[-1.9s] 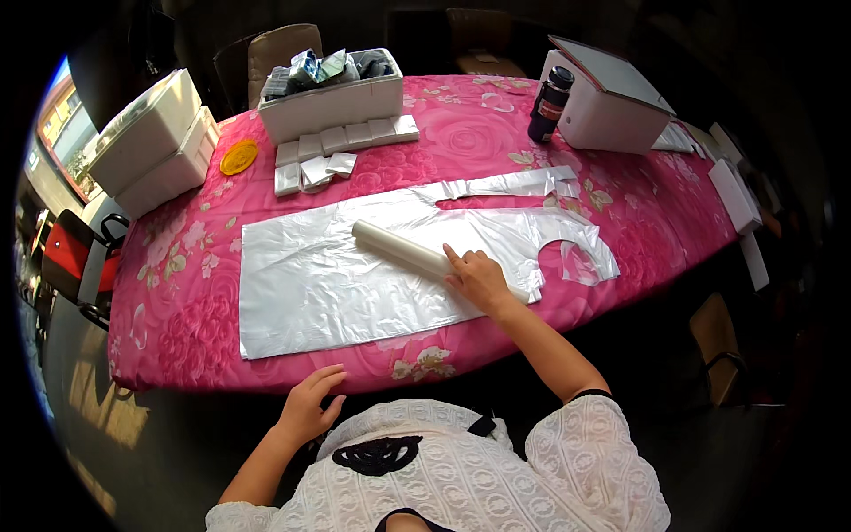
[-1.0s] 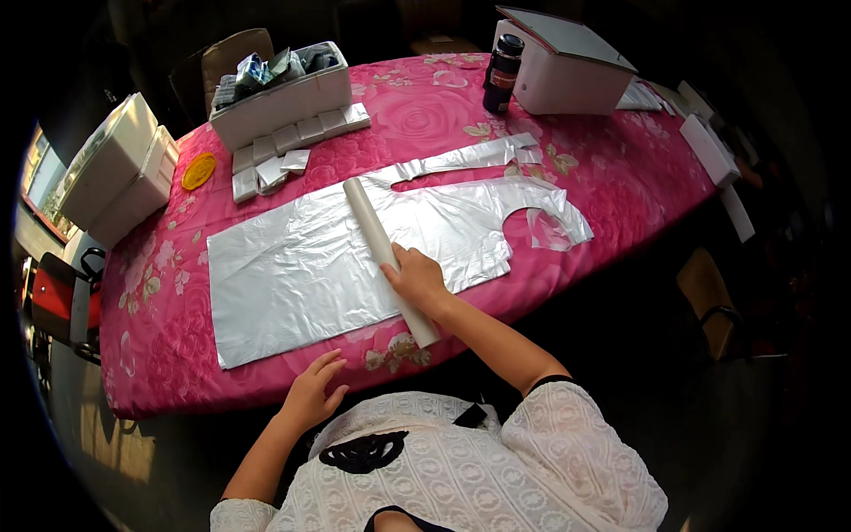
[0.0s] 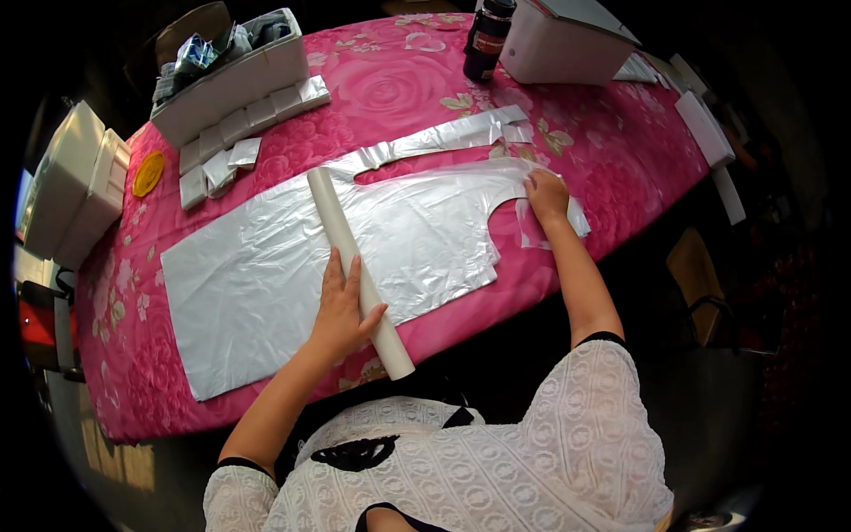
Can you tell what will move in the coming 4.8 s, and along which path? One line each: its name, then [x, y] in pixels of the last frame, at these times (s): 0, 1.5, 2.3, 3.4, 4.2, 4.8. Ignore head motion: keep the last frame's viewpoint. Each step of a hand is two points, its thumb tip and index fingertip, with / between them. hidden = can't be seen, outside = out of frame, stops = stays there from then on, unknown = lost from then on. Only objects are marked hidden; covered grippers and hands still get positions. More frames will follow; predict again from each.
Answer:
white plastic tube: [356, 273] [378, 269] [379, 272] [378, 273] [378, 273] [370, 274]
thin white plastic apron: [379, 246] [334, 267] [334, 267] [308, 260] [321, 267] [308, 275]
left hand: [382, 309]/[356, 258] [244, 282]/[233, 260] unknown
right hand: [526, 182]/[529, 175] [407, 362]/[426, 355] [355, 244]/[391, 250] [343, 130]/[337, 101] [479, 59]/[494, 68] [367, 303]/[350, 255]

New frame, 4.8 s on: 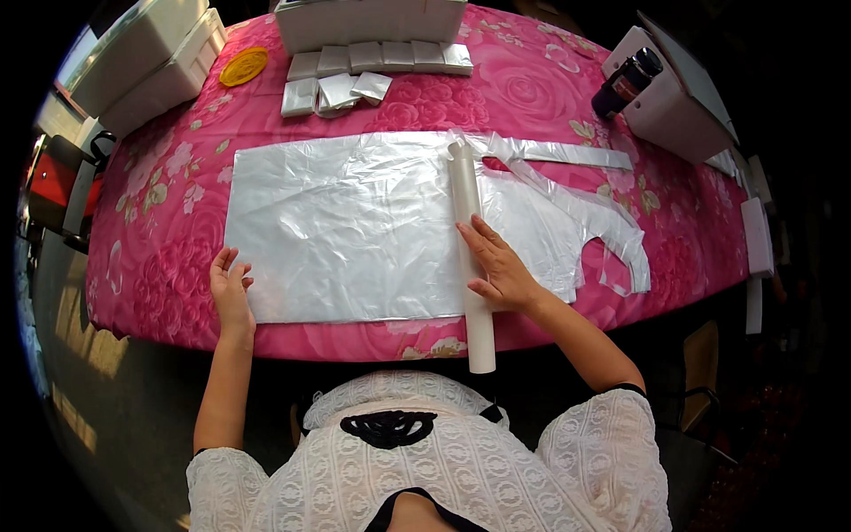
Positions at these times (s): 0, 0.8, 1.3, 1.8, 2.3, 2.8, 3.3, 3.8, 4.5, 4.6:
white plastic tube: [473, 255] [291, 257] [262, 260] [333, 182] [397, 189] [404, 215] [425, 209] [404, 298] [362, 330] [362, 328]
thin white plastic apron: [406, 233] [294, 224] [265, 220] [346, 148] [400, 164] [406, 184] [434, 179] [430, 259] [384, 299] [383, 301]
left hand: [238, 264]/[229, 248] [277, 342]/[263, 315] [280, 350]/[257, 318] [270, 365]/[334, 330] [399, 324]/[390, 301] [377, 355]/[404, 344] [356, 279]/[389, 281] [374, 337]/[370, 348] [336, 384]/[345, 381] [338, 384]/[346, 380]
right hand: [464, 282]/[460, 230] [307, 293]/[282, 256] [239, 300]/[218, 261] [313, 217]/[282, 173] [390, 262]/[403, 241] [399, 308]/[389, 273] [377, 315]/[388, 291] [364, 350]/[371, 315] [468, 218]/[485, 192] [475, 204]/[485, 198]

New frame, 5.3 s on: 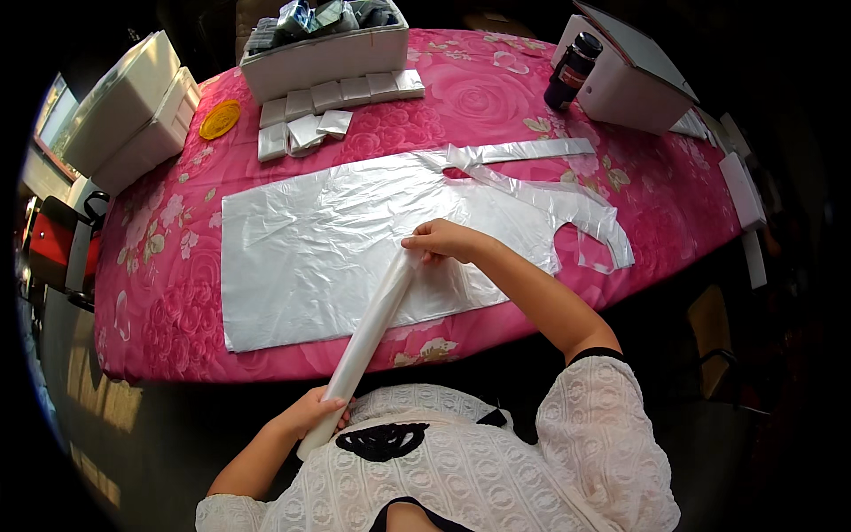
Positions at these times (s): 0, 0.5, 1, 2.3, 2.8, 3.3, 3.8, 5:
white plastic tube: [356, 356] [360, 354] [350, 375] [442, 225] [402, 296] [369, 201] stops
thin white plastic apron: [374, 323] [382, 311] [431, 251] [380, 260] [384, 269] [389, 275] [390, 292] [381, 254]
left hand: [345, 403]/[352, 401] [342, 417]/[348, 402] [298, 416]/[305, 391] [406, 374]/[400, 321] [423, 363]/[423, 327] [412, 369]/[423, 342] [393, 371]/[407, 360] [364, 272]/[355, 257]
right hand: [401, 243]/[409, 252] [422, 225]/[428, 232] [470, 173]/[473, 179] [459, 243]/[457, 213] [434, 293]/[412, 273] [395, 205]/[380, 179] [421, 325]/[388, 311] [397, 270]/[405, 277]

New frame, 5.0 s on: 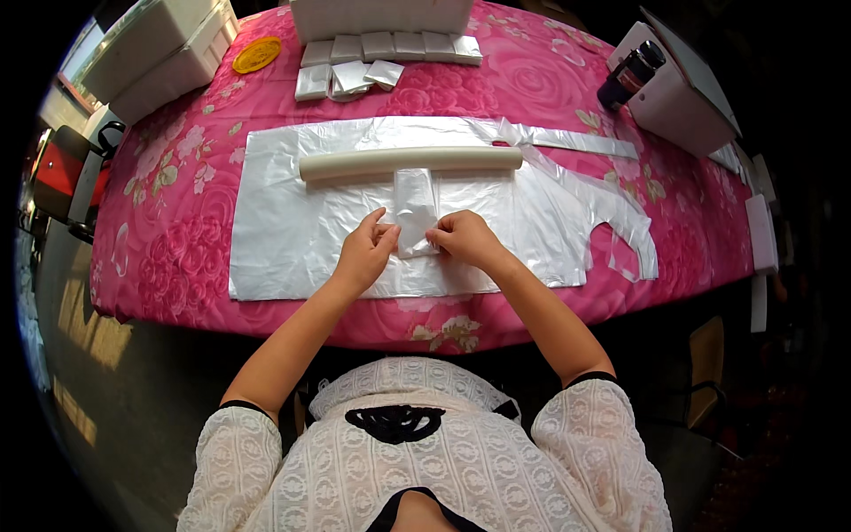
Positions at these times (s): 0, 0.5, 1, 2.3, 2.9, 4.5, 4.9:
thin white plastic apron: [415, 215] [416, 215] [420, 215] [418, 222] [418, 221] [425, 265] [423, 261]
left hand: [394, 231]/[385, 214] [427, 299]/[415, 242] [429, 306]/[417, 245] [392, 240]/[386, 220] [438, 295]/[419, 239] [412, 323]/[416, 299] [399, 301]/[414, 273]
right hand: [429, 235]/[435, 244] [427, 237]/[435, 244] [430, 252]/[442, 243] [437, 241]/[440, 246] [435, 240]/[443, 252] [446, 284]/[431, 274] [446, 281]/[436, 270]

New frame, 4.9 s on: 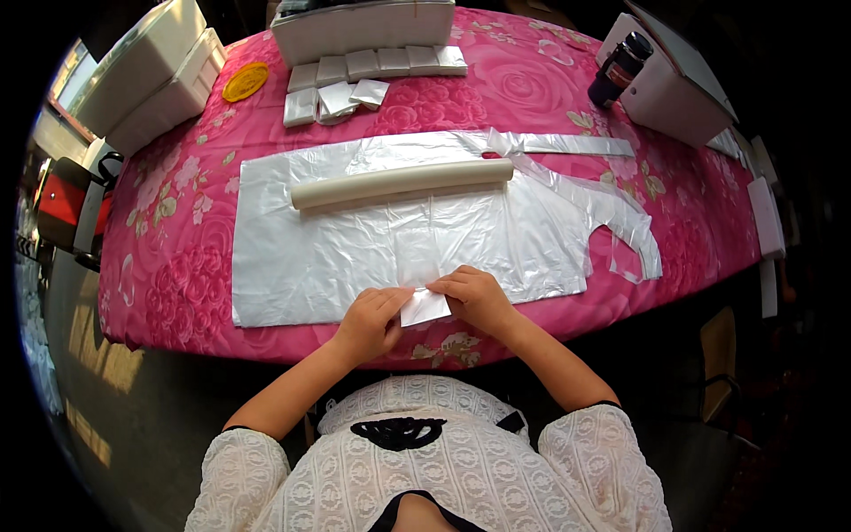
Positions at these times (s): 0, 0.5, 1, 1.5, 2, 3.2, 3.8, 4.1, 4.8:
thin white plastic apron: [420, 279] [413, 261] [412, 261] [417, 261] [421, 261] [415, 263] [387, 291] [382, 230] [377, 103]
left hand: [399, 320]/[411, 292] [402, 274]/[385, 244] [403, 271]/[380, 240] [404, 279]/[401, 247] [441, 300]/[416, 237] [400, 329]/[403, 290] [356, 373]/[366, 374] [343, 372]/[344, 370] [346, 309]/[347, 279]
right hand: [444, 298]/[433, 287] [429, 263]/[437, 266] [428, 260]/[437, 266] [430, 259]/[438, 269] [429, 259]/[439, 270] [437, 282]/[451, 278] [357, 317]/[360, 273] [338, 361]/[322, 339] [425, 195]/[425, 170]

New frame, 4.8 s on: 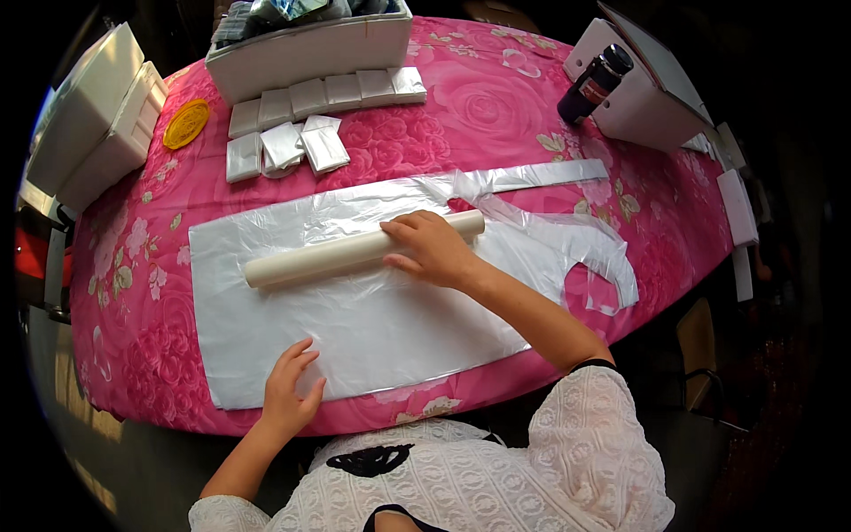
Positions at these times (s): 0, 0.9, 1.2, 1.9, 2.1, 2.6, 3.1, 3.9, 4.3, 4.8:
white plastic tube: [364, 249] [409, 287] [410, 293] [404, 297] [404, 298] [399, 300] [398, 302] [405, 293] [410, 288] [390, 318]
left hand: [321, 382]/[317, 354] [423, 324]/[409, 275] [418, 325]/[406, 282] [415, 333]/[403, 288] [414, 335]/[403, 289] [412, 339]/[401, 293] [412, 343]/[400, 296] [418, 329]/[407, 286] [424, 324]/[411, 269] [401, 352]/[372, 298]
right hand: [388, 254]/[386, 224] [548, 206]/[543, 194] [577, 170]/[575, 169] [511, 155]/[514, 152] [499, 151]/[501, 148] [498, 143]/[501, 142] [524, 123]/[528, 125] [540, 423]/[533, 421] [503, 393]/[499, 389] [411, 370]/[420, 332]

